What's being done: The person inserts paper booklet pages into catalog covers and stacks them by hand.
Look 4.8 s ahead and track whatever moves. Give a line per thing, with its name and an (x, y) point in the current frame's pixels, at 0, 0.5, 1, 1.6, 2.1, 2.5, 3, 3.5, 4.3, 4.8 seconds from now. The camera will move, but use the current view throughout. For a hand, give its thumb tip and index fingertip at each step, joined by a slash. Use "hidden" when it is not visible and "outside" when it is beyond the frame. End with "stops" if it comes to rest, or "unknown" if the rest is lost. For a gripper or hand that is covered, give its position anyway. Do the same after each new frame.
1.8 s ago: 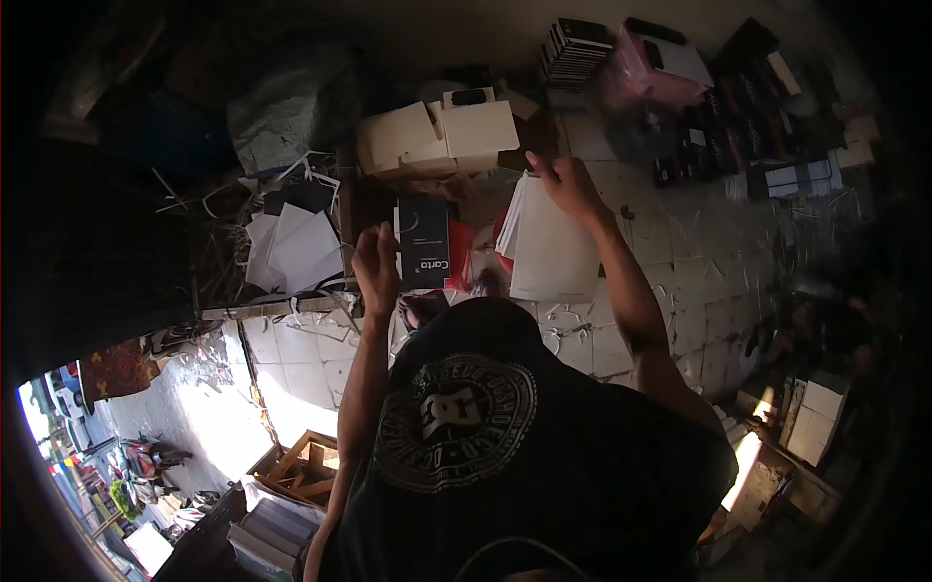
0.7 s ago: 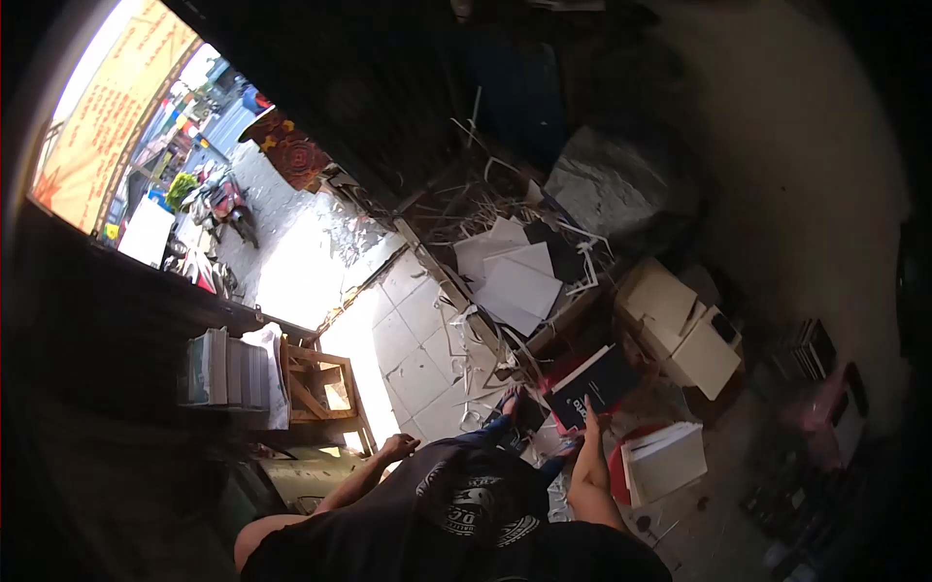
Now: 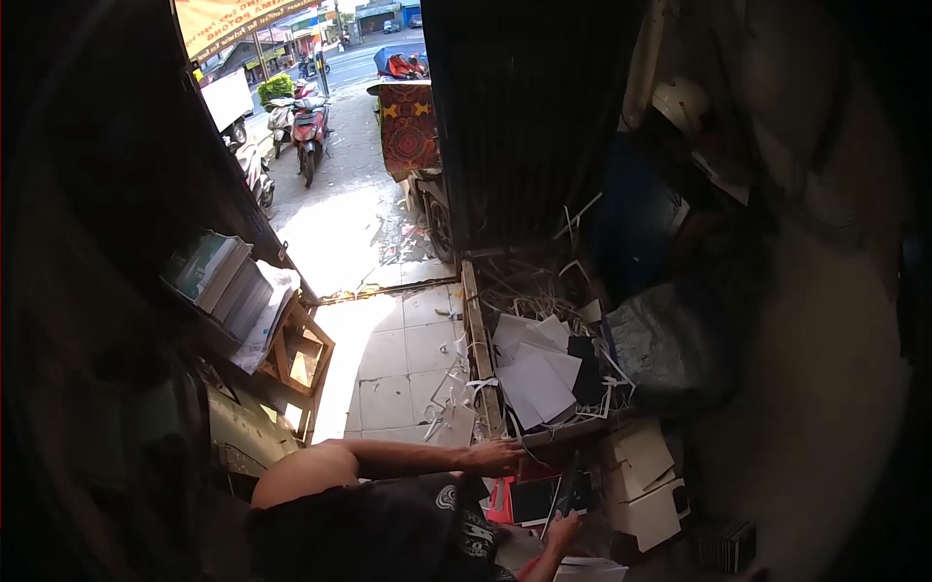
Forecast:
Carta catalog booklet: (561, 498) (579, 540) (576, 537) (570, 508) (568, 531) (580, 509) (580, 514) (579, 527) (538, 534) (540, 520)
left hand: (516, 473)/(528, 456) (576, 530)/(587, 511) (586, 520)/(597, 504) (571, 486)/(571, 470) (577, 489)/(598, 480) (592, 530)/(604, 479) (569, 529)/(579, 475) (555, 472)/(559, 468) (543, 491)/(550, 481) (536, 485)/(520, 484)
right hand: (559, 511)/(571, 512) (618, 554)/(639, 549) (629, 535)/(638, 515) (590, 505)/(618, 507) (607, 534)/(620, 519) (596, 510)/(612, 503) (602, 521)/(623, 519) (607, 546)/(634, 539) (611, 527)/(614, 523) (632, 517)/(634, 503)

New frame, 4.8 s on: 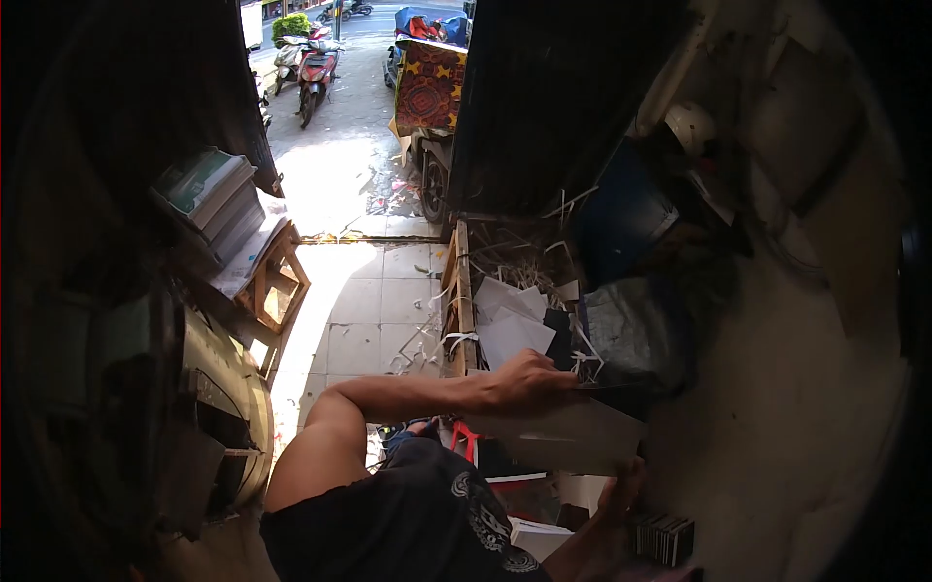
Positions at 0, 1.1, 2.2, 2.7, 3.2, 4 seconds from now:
Carta catalog booklet: (561, 434) (660, 491) (609, 497) (609, 498) (585, 554) (544, 554)
catalog cover with white lining: hidden (426, 287) (514, 346) stops
left hand: (565, 395)/(554, 391) (425, 270)/(433, 284) (579, 423)/(575, 428) (579, 482)/(580, 479) (456, 338)/(454, 322) (422, 422)/(409, 427)
right hand: (616, 459)/(615, 449) (685, 505)/(678, 506) (639, 521)/(628, 513) (623, 519)/(611, 504) (608, 554)/(600, 555) (543, 562)/(543, 576)

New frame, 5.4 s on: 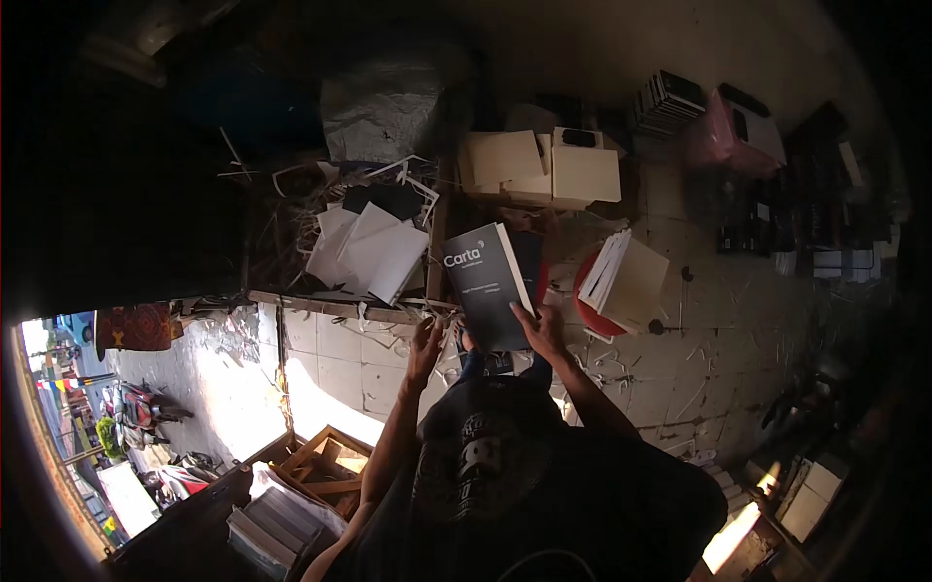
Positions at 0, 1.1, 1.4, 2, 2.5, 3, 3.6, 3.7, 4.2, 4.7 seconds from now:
Carta catalog booklet: (488, 287) (503, 335) (497, 312) (483, 312) (491, 287) (644, 249) (668, 280) (641, 285) (639, 277) (639, 277)
Carta catalog booklet: (527, 262) (527, 262) (527, 262) (527, 262) (527, 262) (527, 262) (527, 262) (527, 262) (513, 275) (520, 274)
catalog cover with white lining: hidden hidden hidden hidden hidden (332, 266) (349, 257) stops
left hand: (433, 327)/(436, 322) (449, 321)/(460, 298) (442, 332)/(435, 305) (377, 340)/(397, 336) (344, 330)/(367, 328) (357, 274)/(361, 276) (463, 390)/(457, 397) (461, 390)/(455, 398) (443, 413)/(441, 419) (422, 378)/(418, 372)
right hand: (516, 311)/(526, 316) (540, 320)/(532, 272) (550, 291)/(554, 264) (544, 278)/(535, 252) (549, 253)/(542, 238) (700, 243)/(674, 227) (679, 279)/(684, 277) (654, 284)/(671, 277) (534, 291)/(561, 267) (538, 289)/(549, 284)

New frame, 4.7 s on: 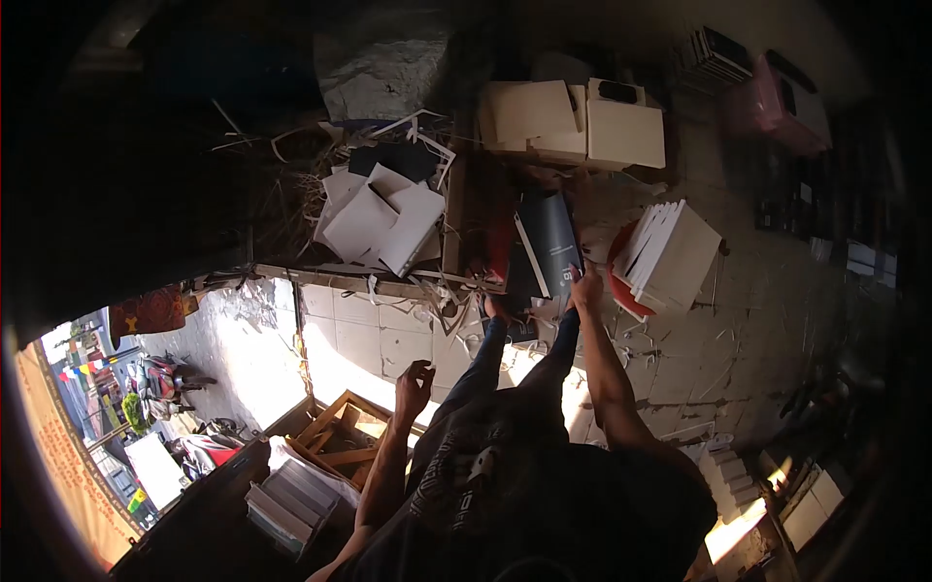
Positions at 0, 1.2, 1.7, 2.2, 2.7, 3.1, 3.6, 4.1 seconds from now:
Carta catalog booklet: (549, 243) (527, 277) (536, 312) (541, 270) (570, 286) (502, 281) (547, 285) (722, 242)
left hand: (434, 370)/(429, 363) (469, 416)/(432, 381) (468, 436)/(461, 387) (489, 334)/(484, 299) (444, 341)/(447, 328) (444, 328)/(440, 313) (425, 313)/(430, 317) (302, 346)/(316, 335)
right hand: (569, 267)/(582, 261) (564, 318)/(562, 278) (576, 402)/(578, 354) (630, 298)/(631, 269) (628, 303)/(621, 278) (539, 298)/(558, 281) (601, 278)/(597, 264) (788, 249)/(761, 229)

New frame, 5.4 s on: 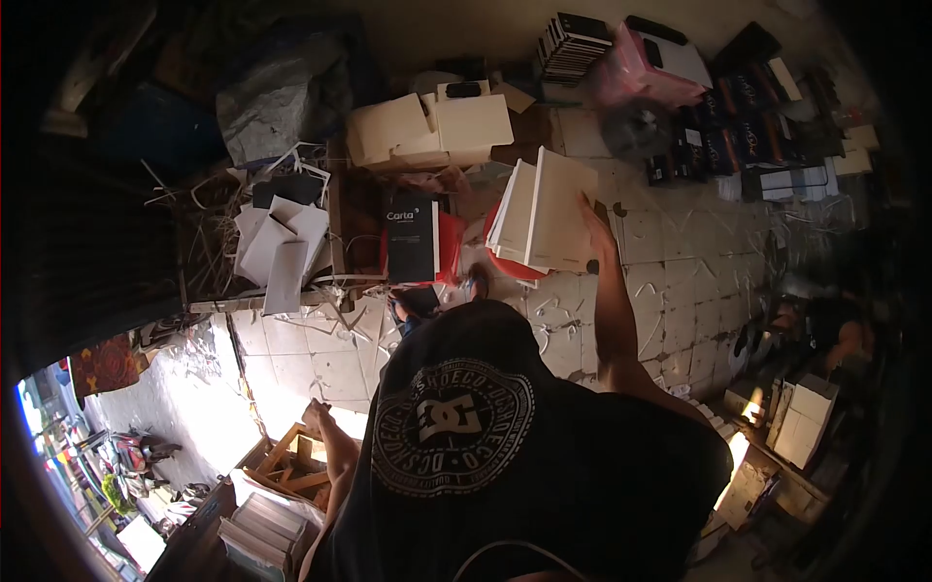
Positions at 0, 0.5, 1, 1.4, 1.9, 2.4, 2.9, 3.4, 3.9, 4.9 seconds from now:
Carta catalog booklet: (562, 212) (533, 217) stops
Carta catalog booklet: (411, 242) (411, 242) (407, 237) (404, 238) (345, 283) (350, 293) (325, 263) (341, 308) (411, 224) (608, 196)
left hand: (314, 397)/(320, 400) (382, 412)/(386, 415) (331, 391)/(333, 396) (319, 383)/(320, 386) (315, 274)/(332, 268) (305, 289)/(332, 273) (311, 286)/(307, 273) (304, 267)/(345, 236) (424, 255)/(407, 228) (209, 308)/(227, 302)
right hand: (578, 192)/(578, 194) (528, 201)/(560, 190) (413, 268)/(440, 263) (419, 253)/(439, 248) (384, 288)/(389, 285) (359, 230)/(345, 247) (351, 258)/(351, 227) (376, 306)/(365, 274) (440, 254)/(449, 241) (663, 193)/(643, 186)

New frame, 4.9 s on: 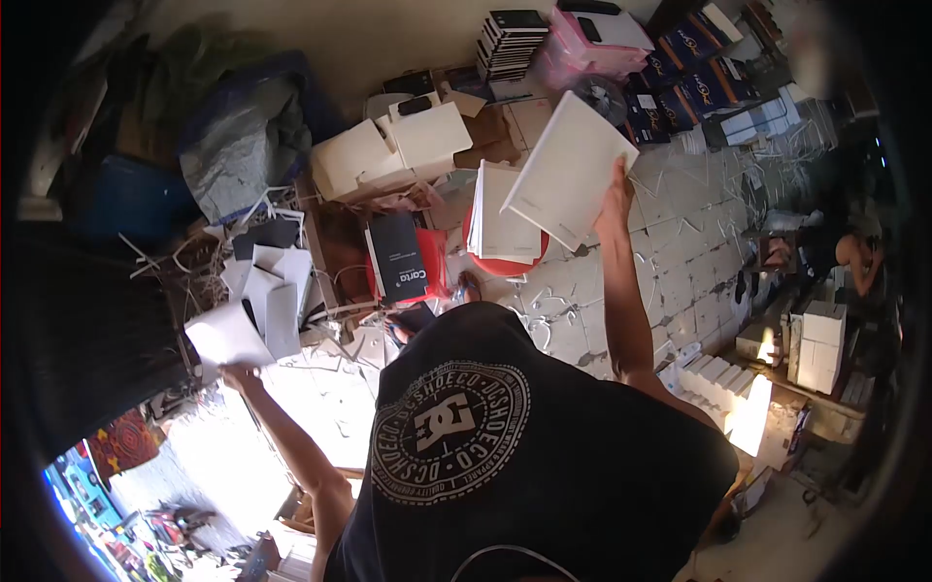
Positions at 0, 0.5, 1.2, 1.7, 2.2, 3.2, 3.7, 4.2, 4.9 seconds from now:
Carta catalog booklet: (569, 172) (506, 216) (565, 203) (487, 235) (557, 210) (483, 235) (470, 253) (516, 211) (529, 212)
catalog cover with white lining: (229, 339) (254, 271) stops
left hand: (213, 364)/(229, 355) (453, 282)/(439, 276) (273, 405)/(283, 410) (435, 234)/(415, 235) (240, 326)/(257, 325) (423, 238)/(424, 240) (404, 246)/(402, 254) (348, 323)/(349, 326) (340, 212)/(340, 208)
right hand: (622, 155)/(602, 154) (544, 185)/(537, 188) (593, 166)/(583, 172) (514, 175)/(489, 183) (583, 179)/(560, 181) (501, 205)/(500, 207) (492, 225)/(490, 227) (524, 187)/(541, 189) (505, 297)/(509, 296)

